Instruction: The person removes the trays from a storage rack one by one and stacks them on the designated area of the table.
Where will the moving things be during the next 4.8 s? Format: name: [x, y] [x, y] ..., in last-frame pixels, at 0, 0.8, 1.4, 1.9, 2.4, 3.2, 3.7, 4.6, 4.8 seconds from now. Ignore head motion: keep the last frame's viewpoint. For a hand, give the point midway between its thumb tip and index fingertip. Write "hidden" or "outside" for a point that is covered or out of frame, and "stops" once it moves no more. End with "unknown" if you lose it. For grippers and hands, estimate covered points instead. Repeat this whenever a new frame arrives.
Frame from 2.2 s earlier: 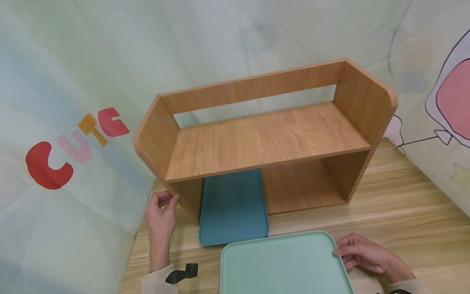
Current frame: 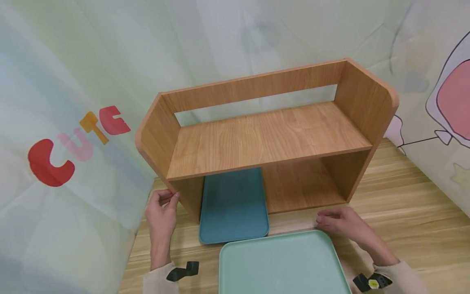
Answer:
blue tray: [234, 202] [234, 202] [234, 202] [234, 202] [234, 202] [233, 203] [243, 205] [254, 224] [255, 231]
right hand: [307, 216] [280, 213] [266, 216] [259, 219] [256, 220] [257, 215] [274, 212] [292, 213] [292, 214]

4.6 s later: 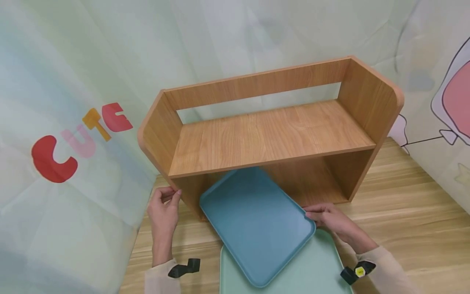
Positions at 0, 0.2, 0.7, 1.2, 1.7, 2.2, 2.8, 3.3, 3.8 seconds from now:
blue tray: [256, 222] [256, 229] [259, 244] [266, 260] [280, 269] [283, 270] stops
right hand: [293, 211] [293, 213] [295, 215] [297, 220] [297, 223] stops

